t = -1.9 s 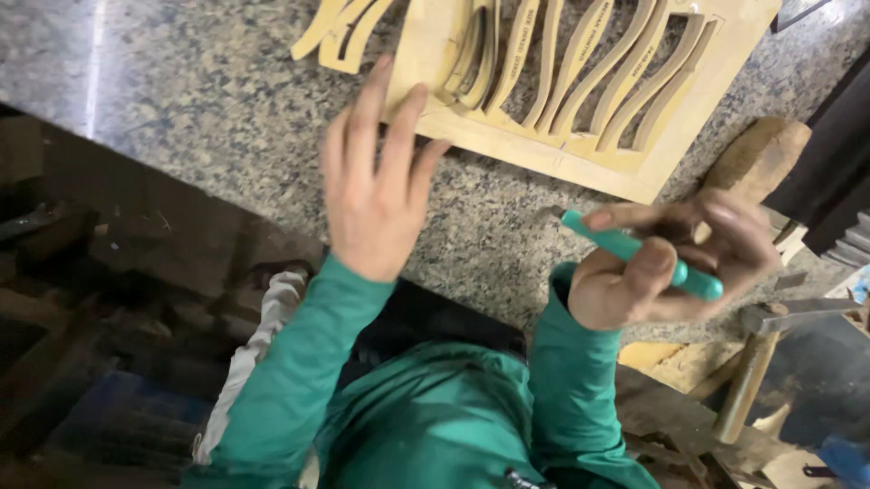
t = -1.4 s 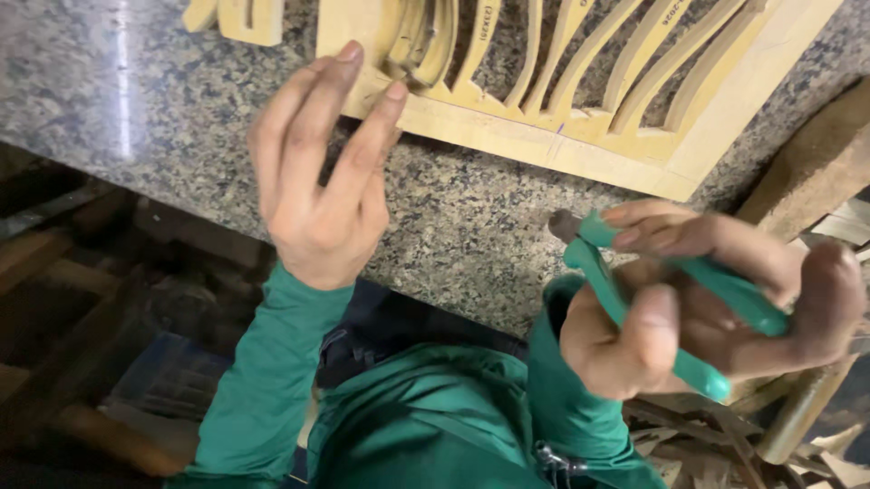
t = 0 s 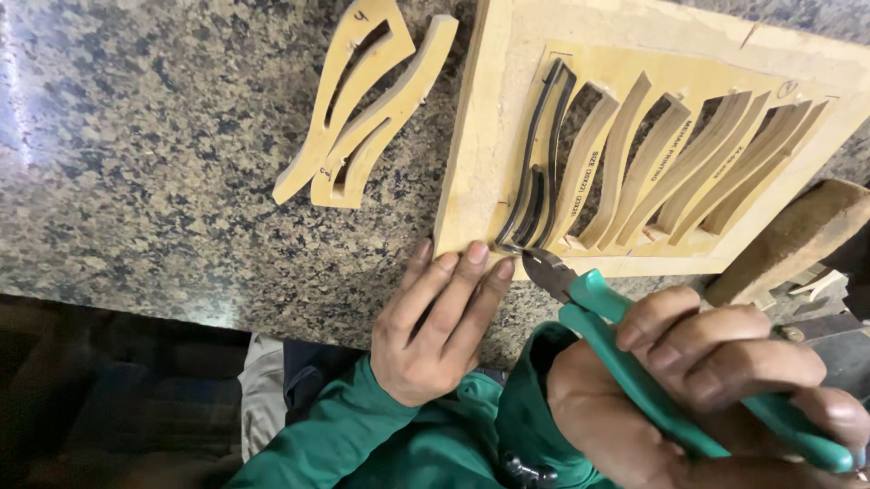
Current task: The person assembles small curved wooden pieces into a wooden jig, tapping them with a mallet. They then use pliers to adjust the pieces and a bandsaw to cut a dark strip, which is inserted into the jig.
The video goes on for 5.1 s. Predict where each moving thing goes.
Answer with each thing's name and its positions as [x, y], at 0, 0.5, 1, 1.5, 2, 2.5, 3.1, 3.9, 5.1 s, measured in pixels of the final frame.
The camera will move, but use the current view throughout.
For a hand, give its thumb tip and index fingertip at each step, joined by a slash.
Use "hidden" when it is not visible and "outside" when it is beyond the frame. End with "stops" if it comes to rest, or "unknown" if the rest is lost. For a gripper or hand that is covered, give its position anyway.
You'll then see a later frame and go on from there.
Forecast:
green-handled pliers: [652, 353] [677, 332] [665, 329] [669, 333] [769, 363] [687, 342] [705, 312] stops
wooden block mallet: [791, 242] [791, 242] [791, 242] [791, 242] [791, 242] [791, 242] [865, 186] [770, 301] [625, 264]
left hand: [478, 288]/[505, 262] [467, 293]/[503, 268] [462, 290]/[504, 267] [472, 286]/[511, 259] [498, 276]/[496, 243] [504, 219]/[495, 203] [473, 206]/[467, 186] [450, 182]/[462, 170] [468, 202]/[475, 191]
right hand: outside/[779, 397] outside outside [846, 467]/[823, 380] outside [828, 364]/[831, 277] outside/[860, 199] [688, 351]/[792, 358] [637, 305]/[707, 286]

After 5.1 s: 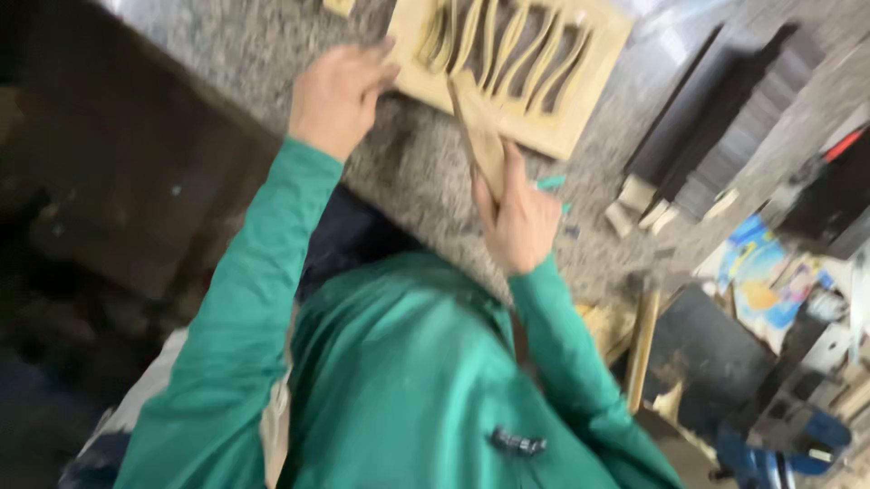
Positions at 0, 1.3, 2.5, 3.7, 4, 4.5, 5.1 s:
wooden jig board with curved slots: [510, 57] [510, 57] [510, 57] [510, 57] [510, 57] [498, 95] [502, 150]
wooden block mallet: [478, 136] [599, 184] [637, 134] [626, 132] stops
left hand: [388, 81]/[393, 72] [429, 83]/[421, 70] [424, 89]/[416, 41] [433, 124]/[424, 76] [422, 127]/[422, 86] [408, 133]/[429, 94] outside
right hand: [487, 171]/[517, 132] [602, 210]/[608, 197] [639, 162]/[644, 156] [552, 247]/[553, 211] [568, 250]/[591, 227] [477, 182]/[506, 137] [541, 220]/[526, 219]

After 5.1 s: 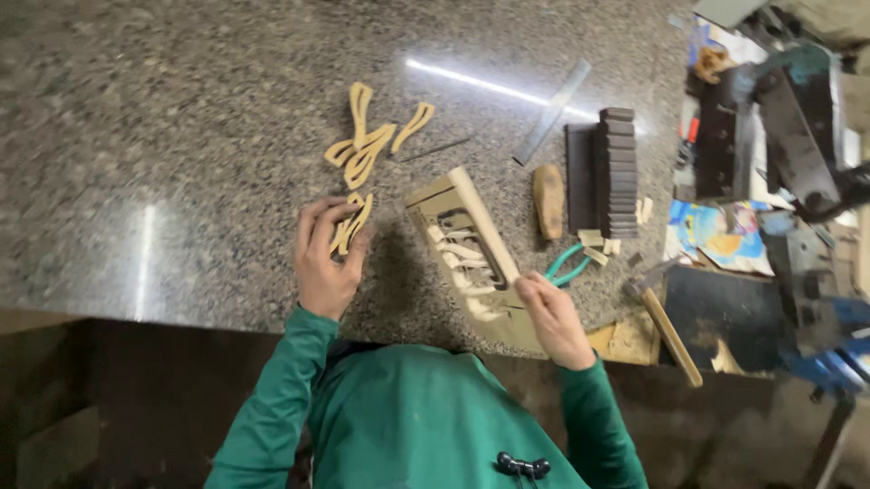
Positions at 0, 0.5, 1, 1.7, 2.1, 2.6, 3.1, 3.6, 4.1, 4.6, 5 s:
wooden jig board with curved slots: [473, 258] [492, 288] [534, 264] [574, 275] [568, 284] [491, 277] [450, 244] [461, 245] [461, 245] [473, 244] [446, 246]
green-handled pliers: [563, 268] [563, 268] [563, 268] [563, 268] [563, 268] [563, 268] [563, 268] [556, 270] [556, 281] [697, 326] [702, 300]
left hand: [365, 231]/[352, 211] [453, 224]/[449, 186] [488, 223]/[475, 178] [515, 216]/[527, 198] [524, 220]/[522, 202] [450, 214]/[441, 215] [403, 219]/[388, 199] [443, 218]/[448, 191] [450, 204]/[459, 182] [437, 248]/[425, 221] [414, 263]/[402, 238]
right hand: [521, 286]/[514, 291] [567, 314]/[536, 305] [572, 340]/[572, 318] [645, 311]/[640, 276] [624, 318]/[604, 298] [545, 301]/[529, 288] [498, 274]/[498, 268] [523, 285]/[555, 266] [540, 300]/[559, 284] [692, 344]/[701, 334] [664, 323]/[679, 310]

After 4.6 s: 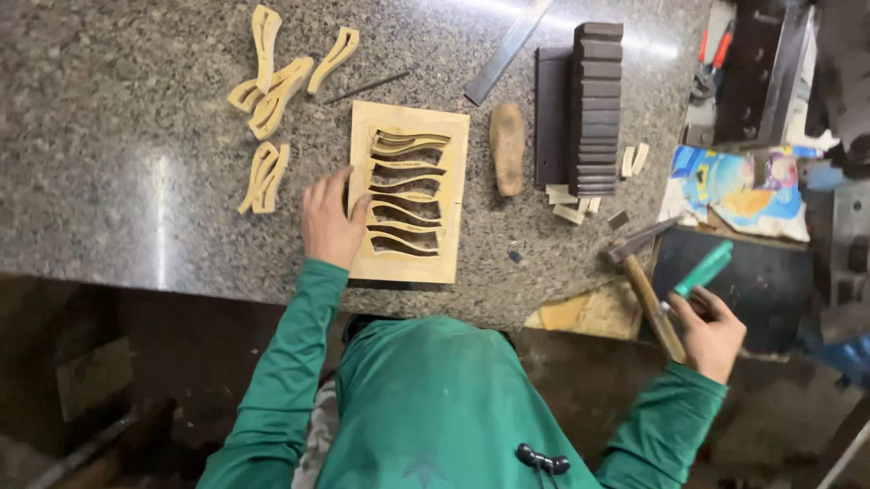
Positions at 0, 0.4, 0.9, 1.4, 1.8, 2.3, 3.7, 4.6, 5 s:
wooden jig board with curved slots: [406, 192] [390, 196] [382, 190] [395, 186] stops
green-handled pliers: [700, 274] [713, 247] [713, 276] stops
hammer with wooden handle: [648, 299] [648, 299] [636, 296] [636, 290] [631, 297] [643, 295] [725, 320] stops
curved slotted wooden piece: hidden hidden hidden hidden [214, 119] [361, 134] [608, 298] [643, 248] [632, 254]
small thin wooden strip: [640, 159] [640, 159] [640, 159] [640, 159] [640, 159] [640, 159] [640, 159] [652, 251] [636, 255]
left hand: [366, 198]/[348, 168] [350, 216]/[331, 187] [348, 205]/[325, 182] [204, 170]/[148, 140] [228, 146]/[192, 111] [359, 177]/[343, 147] [593, 318]/[592, 296] [655, 245]/[667, 224] [638, 233]/[641, 234]
right hand: [676, 298]/[691, 286] [647, 274]/[667, 260] [604, 278]/[617, 256] [597, 270]/[624, 255] [594, 274]/[618, 258] [605, 271]/[621, 251] [672, 238]/[683, 222] [658, 254]/[672, 242] [651, 248]/[645, 241]

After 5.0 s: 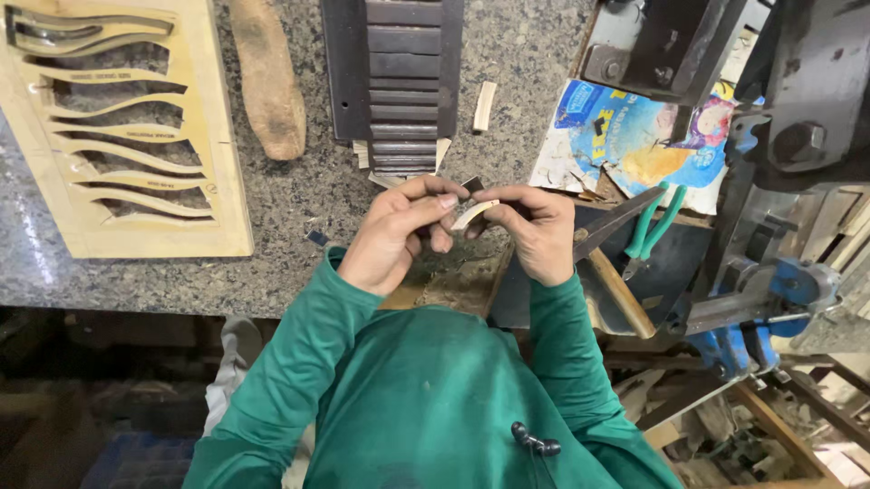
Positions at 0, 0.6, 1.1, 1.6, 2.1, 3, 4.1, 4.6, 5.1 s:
curved slotted wooden piece: [419, 240] [409, 245] [402, 248] [373, 241] stops
small thin wooden strip: [474, 213] [461, 200] [488, 236] [461, 251] [461, 254] [453, 216] [470, 211] [475, 204] [467, 180]
left hand: [447, 196]/[462, 192] [431, 209]/[448, 200] [388, 285]/[388, 243] [439, 295]/[438, 271] [478, 305]/[487, 290] [512, 261]/[499, 235] [530, 240]/[521, 229] [527, 240]/[524, 232] [517, 239]/[509, 238]
right hand: [487, 209]/[481, 197] [473, 209]/[474, 191] [505, 264]/[512, 254] [487, 301]/[499, 300] [561, 274]/[588, 252] [700, 69]/[707, 52] outside outside outside

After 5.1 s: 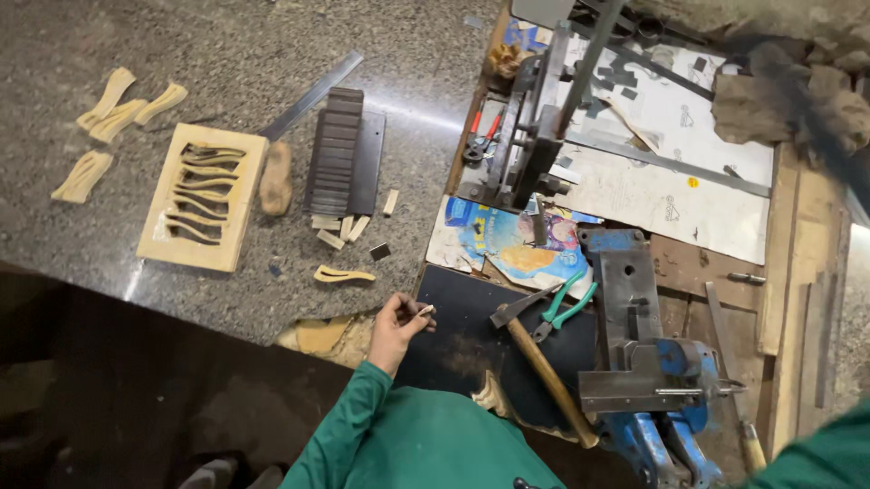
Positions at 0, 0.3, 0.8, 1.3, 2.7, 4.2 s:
small thin wooden strip: [426, 311] [415, 308] [335, 272] [297, 257] [317, 266] [335, 265]
long dark steel strip: [816, 122] [750, 282] [417, 335] [383, 339] [363, 334] [373, 308]
left hand: [423, 316]/[416, 312] [419, 317]/[430, 299] [326, 277]/[344, 266] [285, 255]/[306, 238] [304, 263]/[317, 242] [320, 273]/[325, 267]
right hand: [813, 284]/[818, 293] [721, 405]/[716, 395] [416, 423]/[432, 384] [391, 427]/[406, 379] [373, 420]/[389, 379] [377, 394]/[396, 351]

